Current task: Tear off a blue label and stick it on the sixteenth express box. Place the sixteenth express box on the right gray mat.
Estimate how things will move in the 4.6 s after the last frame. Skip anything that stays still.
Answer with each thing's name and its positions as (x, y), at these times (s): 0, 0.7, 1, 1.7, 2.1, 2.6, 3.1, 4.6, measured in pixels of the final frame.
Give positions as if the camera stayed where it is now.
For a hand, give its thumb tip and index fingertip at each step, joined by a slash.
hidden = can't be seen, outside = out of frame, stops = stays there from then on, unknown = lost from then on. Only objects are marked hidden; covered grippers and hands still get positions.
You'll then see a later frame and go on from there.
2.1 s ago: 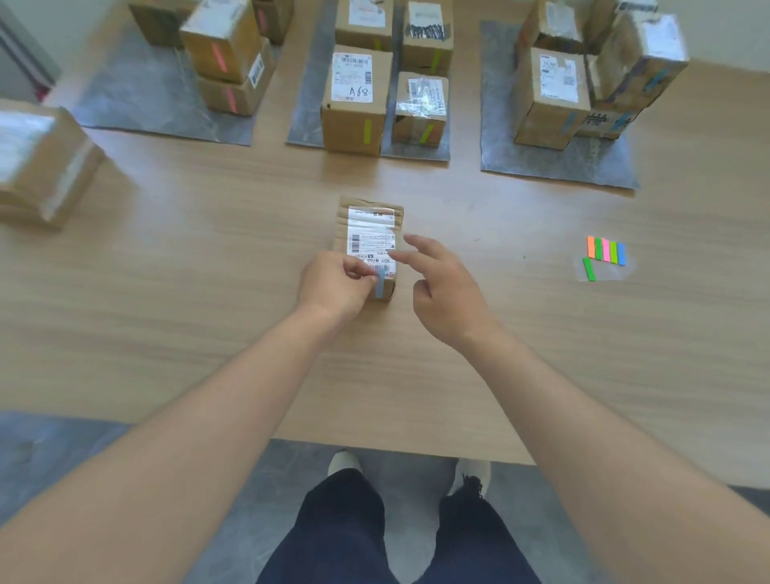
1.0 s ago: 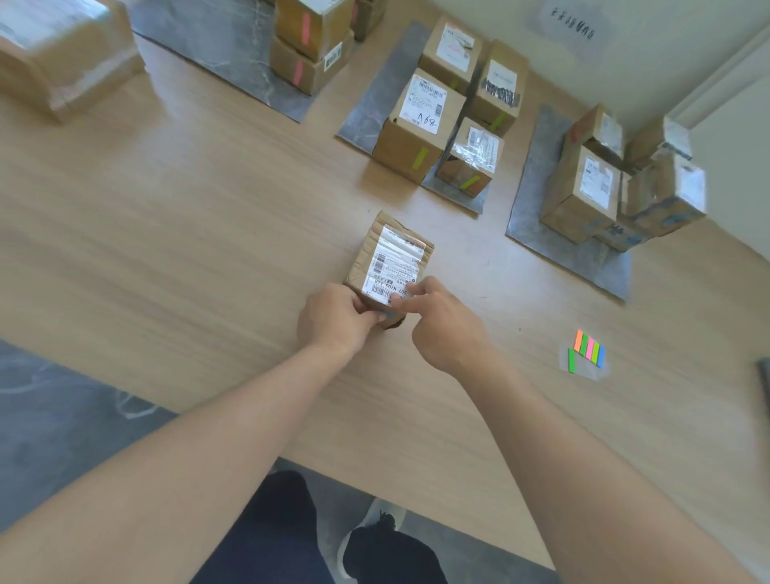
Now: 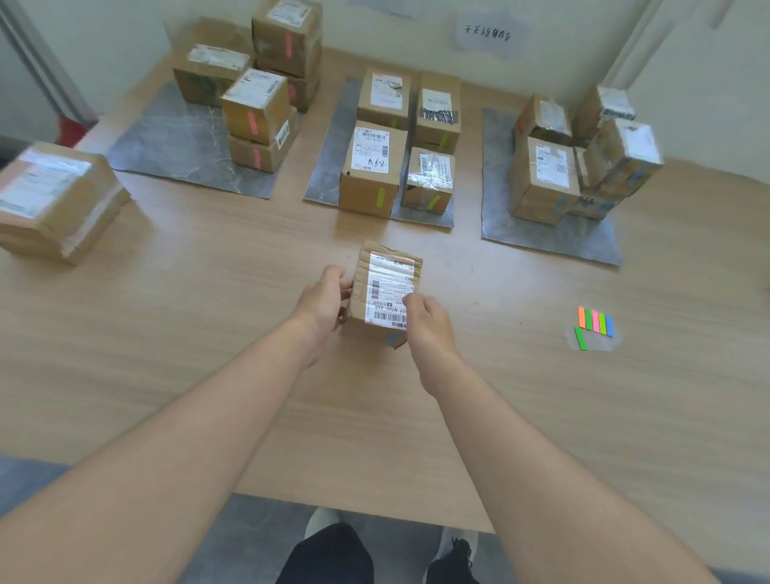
small cardboard box with ribbed top: (385, 295) (490, 187) (538, 166) (566, 157) (566, 154) (575, 154) stops
blue sticky label: (392, 340) (518, 227) (567, 197) (596, 174) (596, 171) hidden hidden hidden
left hand: (341, 272)/(363, 287) (469, 149)/(496, 168) (534, 128)/(565, 144) (561, 137)/(573, 145) (558, 135)/(563, 143) (573, 93)/(556, 104) outside unknown
right hand: (408, 301)/(399, 310) (540, 183)/(530, 184) (583, 161)/(573, 160) (617, 157)/(601, 160) (619, 164)/(600, 168) (641, 141)/(619, 144) outside outside

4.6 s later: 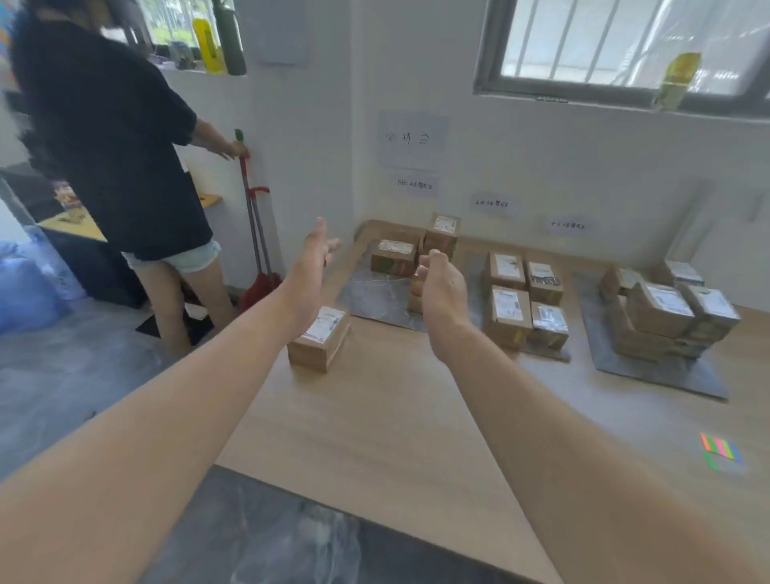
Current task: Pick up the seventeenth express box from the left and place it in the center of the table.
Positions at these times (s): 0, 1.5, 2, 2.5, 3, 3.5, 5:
cardboard box with orange print: (320, 337) (325, 337) (358, 324) (427, 315) (479, 343) (534, 384) (569, 428)
left hand: (321, 222)/(343, 241) (293, 305)/(308, 318) (318, 292)/(337, 311) (397, 286)/(420, 309) (454, 312)/(474, 334) (518, 349)/(539, 376) (564, 379)/(574, 387)
right hand: (433, 255)/(414, 278) (332, 325)/(319, 327) (368, 318)/(352, 320) (449, 305)/(432, 312) (516, 336)/(498, 342) (582, 379)/(560, 384) (628, 419)/(623, 427)

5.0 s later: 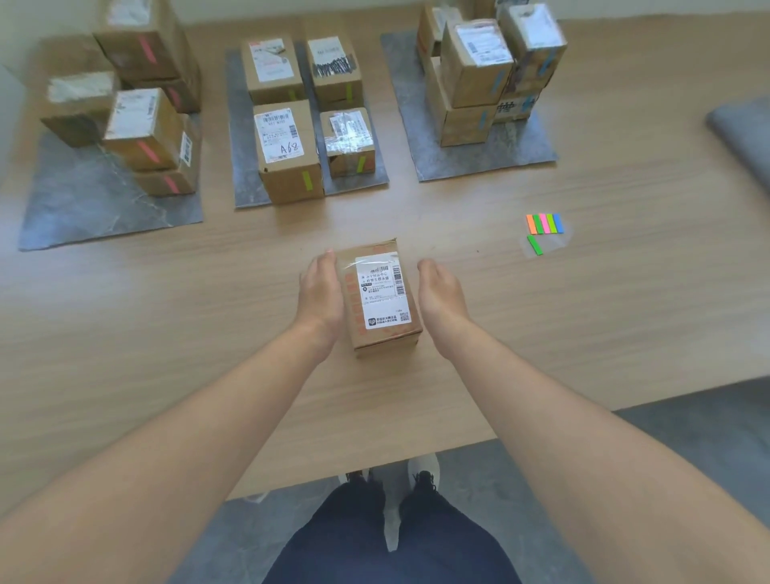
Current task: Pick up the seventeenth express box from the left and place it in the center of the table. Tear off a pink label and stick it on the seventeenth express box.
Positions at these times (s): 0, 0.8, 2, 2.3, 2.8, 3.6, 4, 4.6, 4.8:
pink sticky label: hidden hidden (544, 220) (545, 221) (553, 211) (511, 199) (468, 237) (414, 308) (411, 346)
left hand: (332, 251)/(349, 254) (494, 208)/(501, 221) (543, 236)/(537, 240) (547, 247)/(535, 241) (551, 244)/(539, 234) (513, 203)/(510, 203) (467, 236)/(462, 238) (409, 304)/(405, 310) (405, 343)/(406, 345)
right hand: (425, 267)/(418, 283) (539, 238)/(521, 230) (543, 232)/(543, 220) (545, 223)/(543, 221) (562, 205)/(560, 208) (524, 209)/(522, 207) (495, 244)/(498, 226) (461, 326)/(406, 295) (455, 325)/(398, 306)

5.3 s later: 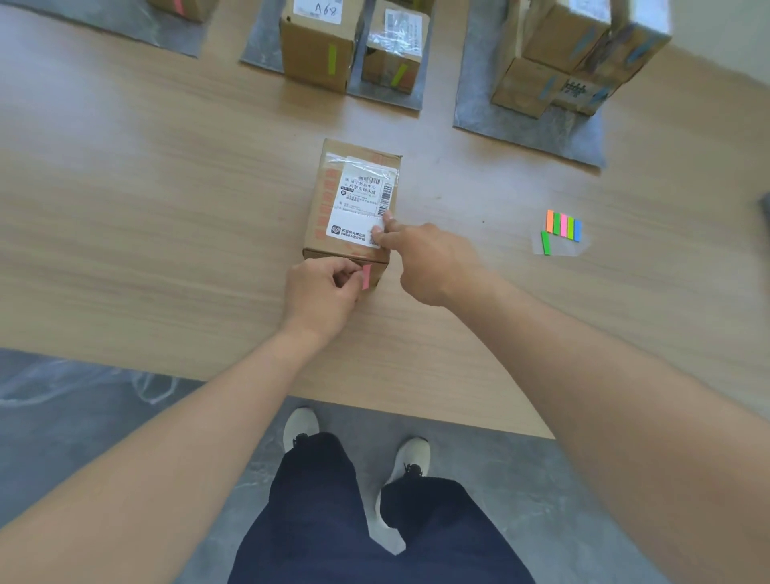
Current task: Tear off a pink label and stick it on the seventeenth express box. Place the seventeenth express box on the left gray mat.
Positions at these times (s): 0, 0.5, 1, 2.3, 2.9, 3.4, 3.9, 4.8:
cardboard box with orange print: (354, 207) (354, 207) (354, 207) (255, 102) outside outside outside outside
pink sticky label: (366, 277) (367, 275) (367, 271) (289, 200) outside outside outside outside
left hand: (357, 276)/(365, 284) (363, 270)/(364, 284) (265, 259)/(271, 260) (110, 72)/(189, 91) outside outside outside outside
right hand: (416, 257)/(370, 222) (400, 252)/(374, 220) (405, 254)/(372, 221) (326, 129)/(287, 140) outside outside outside outside

